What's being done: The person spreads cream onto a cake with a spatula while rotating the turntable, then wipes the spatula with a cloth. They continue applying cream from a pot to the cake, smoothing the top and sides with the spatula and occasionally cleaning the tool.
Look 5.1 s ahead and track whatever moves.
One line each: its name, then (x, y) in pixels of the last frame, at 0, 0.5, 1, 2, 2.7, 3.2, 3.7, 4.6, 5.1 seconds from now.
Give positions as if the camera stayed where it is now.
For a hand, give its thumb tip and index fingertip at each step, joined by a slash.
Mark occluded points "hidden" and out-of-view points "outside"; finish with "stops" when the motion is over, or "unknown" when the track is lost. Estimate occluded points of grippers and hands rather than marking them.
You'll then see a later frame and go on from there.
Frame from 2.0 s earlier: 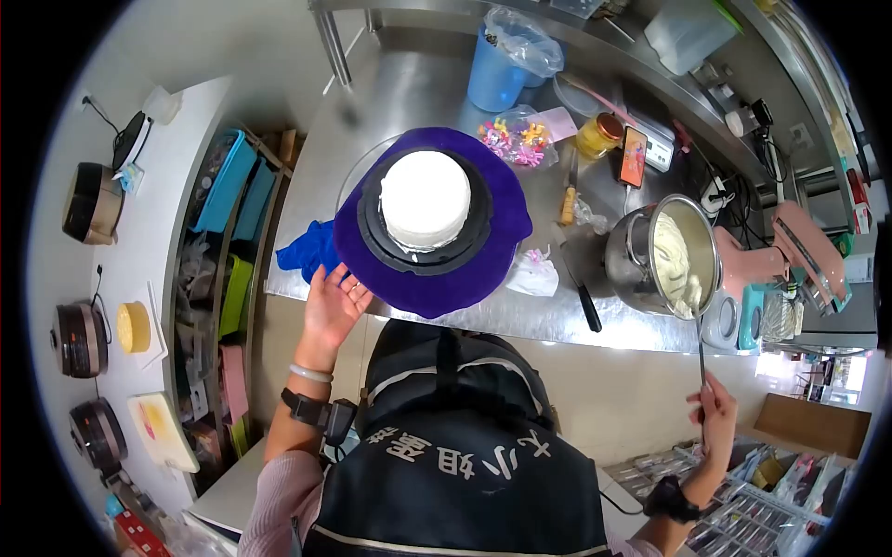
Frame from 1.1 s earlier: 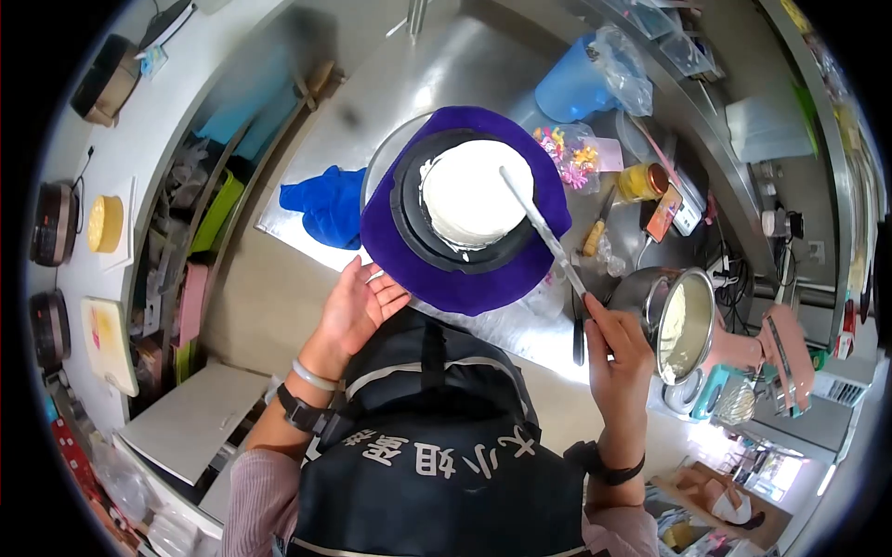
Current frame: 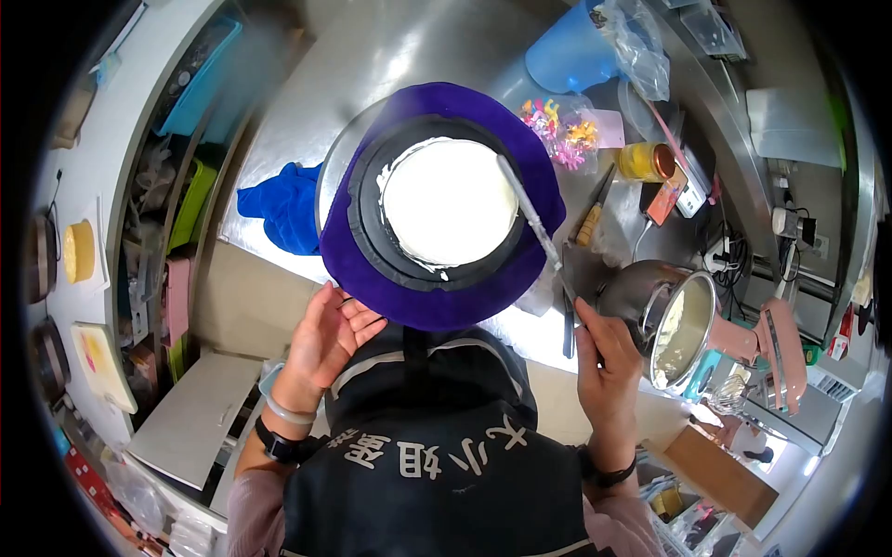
metal icing spatula with black handle: (552, 253) (543, 260) (534, 295) (664, 292) (679, 412) (594, 304) (532, 298) (530, 280) (516, 288)
left hand: (326, 277)/(365, 279) (327, 280)/(364, 282) (327, 283)/(363, 285) (343, 300)/(365, 290) (359, 301)/(376, 294) (374, 307)/(393, 312) (376, 313)/(389, 312) (373, 320)/(383, 308) (382, 329)/(400, 315)
right hand: (586, 328)/(583, 301) (576, 331)/(572, 305) (593, 353)/(577, 323) (650, 367)/(656, 341) (693, 433)/(688, 429) (616, 369)/(619, 350) (572, 343)/(572, 322) (562, 347)/(559, 318) (545, 338)/(542, 312)

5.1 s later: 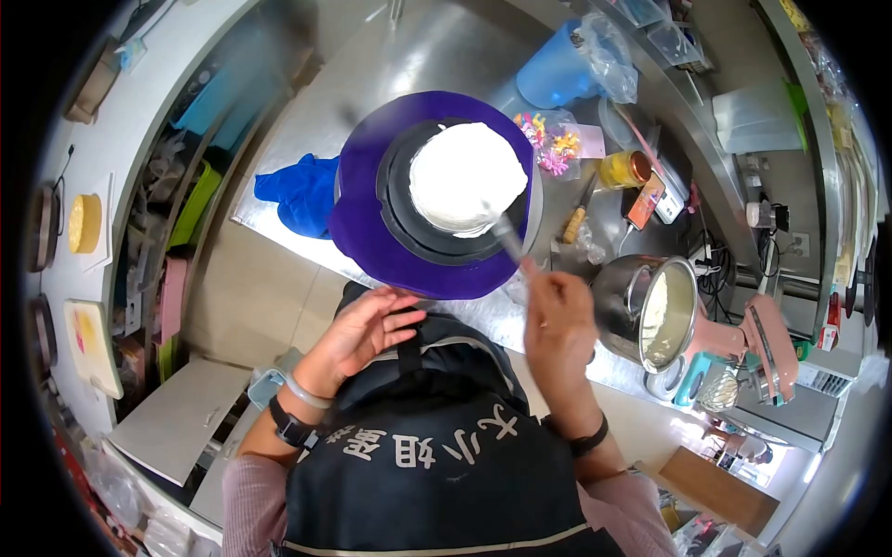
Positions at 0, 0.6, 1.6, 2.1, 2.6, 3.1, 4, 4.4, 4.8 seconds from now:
metal icing spatula with black handle: (510, 242) (484, 246) (475, 247) (531, 231) (697, 304) (690, 355) (657, 358) (533, 275) (515, 255)
turntable with purple cloth and white cake: (436, 195) (437, 196) (437, 196) (437, 196) (448, 197) (453, 202) (450, 201) (444, 200) (441, 200)
left hand: (387, 290)/(403, 282) (384, 289)/(397, 283) (385, 292)/(398, 280) (367, 282)/(380, 275) (341, 252)/(362, 251) (365, 246)/(392, 256) (377, 259)/(403, 268) (381, 266)/(409, 273) (383, 269)/(409, 276)
right hand: (537, 290)/(533, 261) (522, 295)/(518, 264) (519, 291)/(512, 263) (540, 295)/(538, 260) (688, 350)/(691, 331) (701, 364)/(697, 360) (659, 378)/(655, 364) (556, 321)/(556, 302) (540, 304)/(540, 282)

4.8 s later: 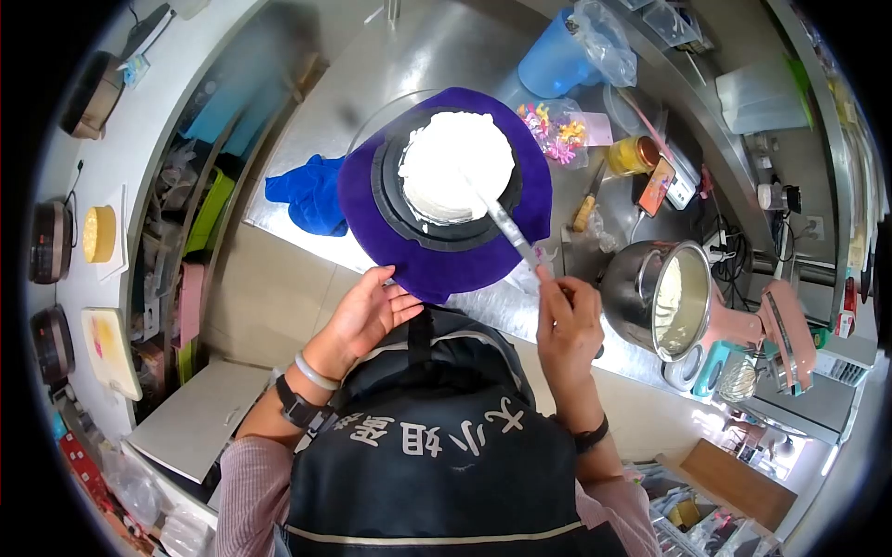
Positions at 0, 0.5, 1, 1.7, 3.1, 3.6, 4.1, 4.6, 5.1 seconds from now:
metal icing spatula with black handle: (519, 242) (534, 228) (477, 244) (706, 271) (693, 316) (582, 257) (513, 243) (512, 227) (527, 222)
left hand: (390, 262)/(417, 268) (397, 266)/(416, 272) (409, 274)/(428, 278) (352, 259)/(374, 256) (384, 263)/(397, 260) (410, 275)/(423, 272) (400, 279)/(415, 273) (402, 284)/(416, 277) (380, 275)/(393, 263)
right hand: (547, 291)/(545, 268) (553, 282)/(551, 256) (520, 284)/(510, 254) (707, 324)/(707, 305) (705, 324)/(698, 324) (602, 313)/(604, 292) (550, 285)/(545, 261) (537, 283)/(530, 251) (550, 285)/(545, 253)

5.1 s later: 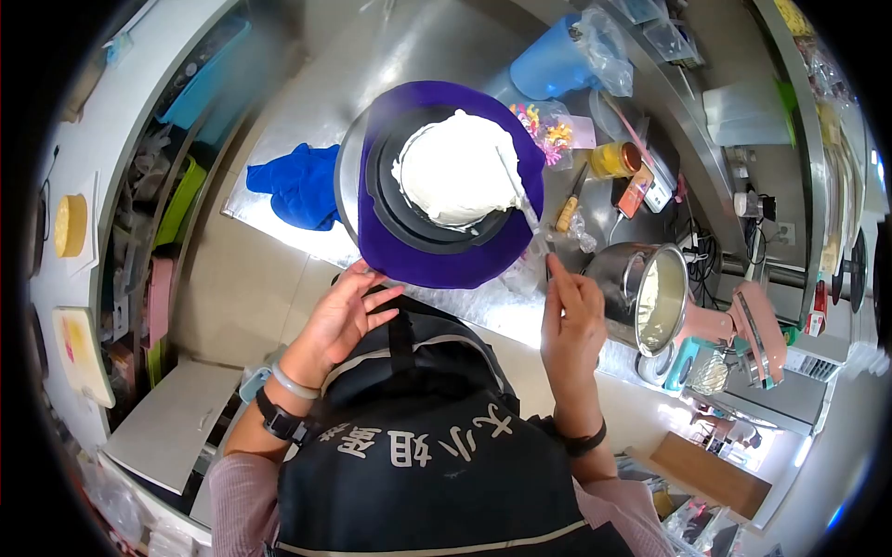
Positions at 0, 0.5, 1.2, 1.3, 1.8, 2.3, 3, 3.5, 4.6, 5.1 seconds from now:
metal icing spatula with black handle: (532, 223) (486, 242) (547, 155) (535, 134) (520, 141) (491, 132) (497, 166) (469, 140) (478, 152) (504, 174)
turntable with purple cloth and white cake: (442, 185) (436, 185) (426, 188) (423, 188) (416, 189) (413, 194) (410, 203) (404, 203) stops
left hand: (377, 272)/(388, 260) (393, 283)/(402, 272) (365, 262)/(383, 252) (366, 262)/(384, 253) (348, 249)/(364, 241) (350, 247)/(363, 238) (338, 245)/(359, 236) stops
right hand: (552, 284)/(550, 253) (519, 292)/(516, 262) (615, 181)/(584, 157) (612, 150)/(579, 132) (601, 137)/(548, 118) (587, 133)/(529, 115) (589, 138)/(511, 126) (558, 130)/(502, 116) (574, 135)/(508, 123) (585, 144)/(522, 139)

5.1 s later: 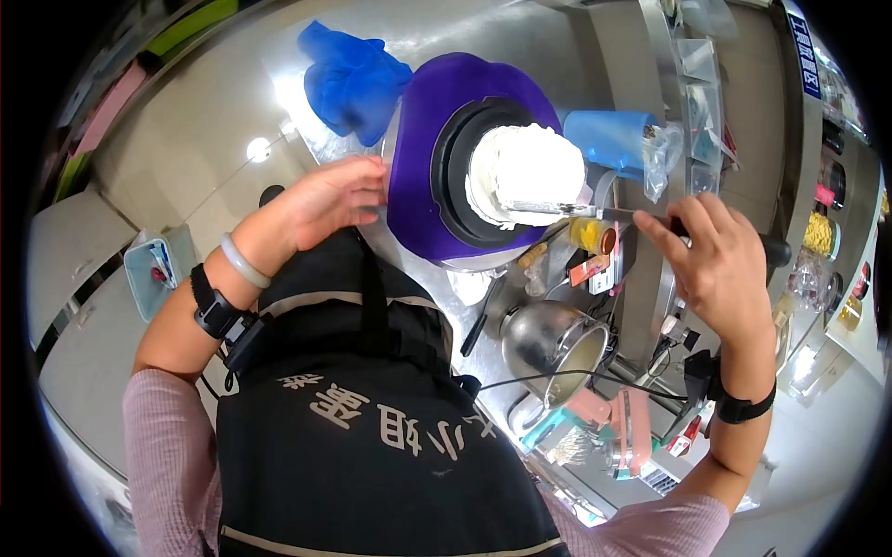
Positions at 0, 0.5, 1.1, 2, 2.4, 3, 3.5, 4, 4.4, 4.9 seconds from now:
metal icing spatula with black handle: (608, 213) (605, 187) (601, 198) (595, 205) (595, 191) (595, 203) (624, 321) (588, 414) (600, 424) (572, 378)
turntable with purple cloth and white cake: (472, 163) (475, 167) (475, 166) (469, 166) (467, 168) (470, 168) (501, 176) (500, 185) (490, 177) (489, 175)
left hand: (385, 160)/(400, 171) (387, 167)/(395, 172) (387, 160)/(401, 170) (389, 157)/(404, 167) (396, 163)/(399, 172) (373, 142)/(390, 153) (387, 180)/(398, 195) (407, 206)/(411, 214) (400, 209)/(405, 220) (403, 217)/(412, 225)
right hand: (677, 236)/(648, 204) (678, 214)/(649, 184) (671, 222)/(646, 191) (650, 224)/(641, 203) (640, 213)/(644, 203) (641, 228)/(638, 205) (653, 374)/(654, 355) (593, 432)/(594, 424) (606, 441)/(602, 437) (583, 387)/(579, 384)

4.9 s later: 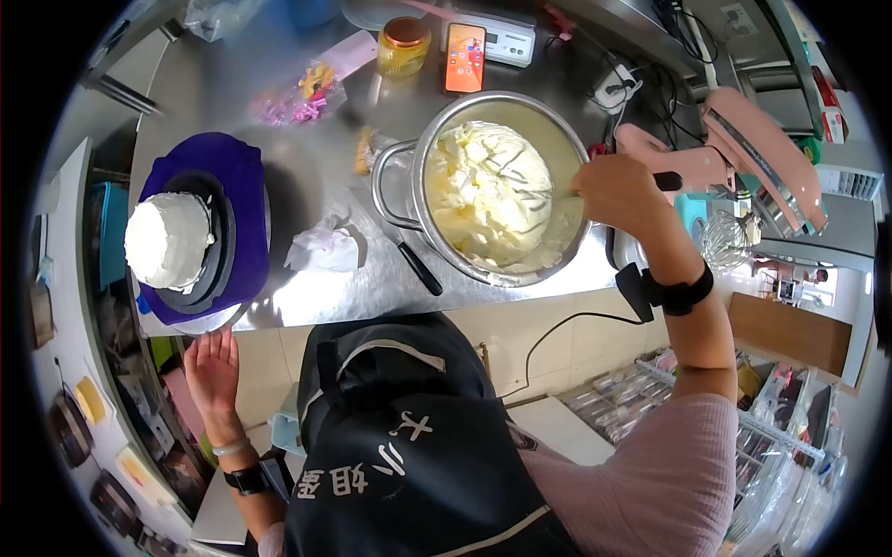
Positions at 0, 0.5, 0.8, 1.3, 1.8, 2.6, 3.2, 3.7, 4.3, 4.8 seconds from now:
metal icing spatula with black handle: (560, 194) (570, 198) (585, 177) (125, 288) (98, 321) (109, 314) (110, 305) (106, 302) (106, 307) (115, 315)
turntable with purple cloth and white cake: (203, 233) (191, 243) (189, 249) (168, 268) (163, 283) (158, 301) stops
left hand: (193, 337)/(206, 327) (188, 344)/(196, 341) (172, 349)/(182, 333) (190, 336)/(199, 328) (185, 340)/(198, 324) (170, 340)/(182, 322) (169, 342)/(183, 317) (169, 343)/(186, 322) (172, 342)/(186, 318) (172, 343)/(185, 328)
right hand: (590, 187)/(584, 187) (612, 197)/(606, 199) (631, 217)/(609, 199) (110, 315)/(100, 304) (73, 325)/(76, 320) (86, 316)/(89, 308) (81, 306)/(86, 301) (85, 308)/(87, 302) (88, 313)/(89, 307) (95, 317)/(97, 314)

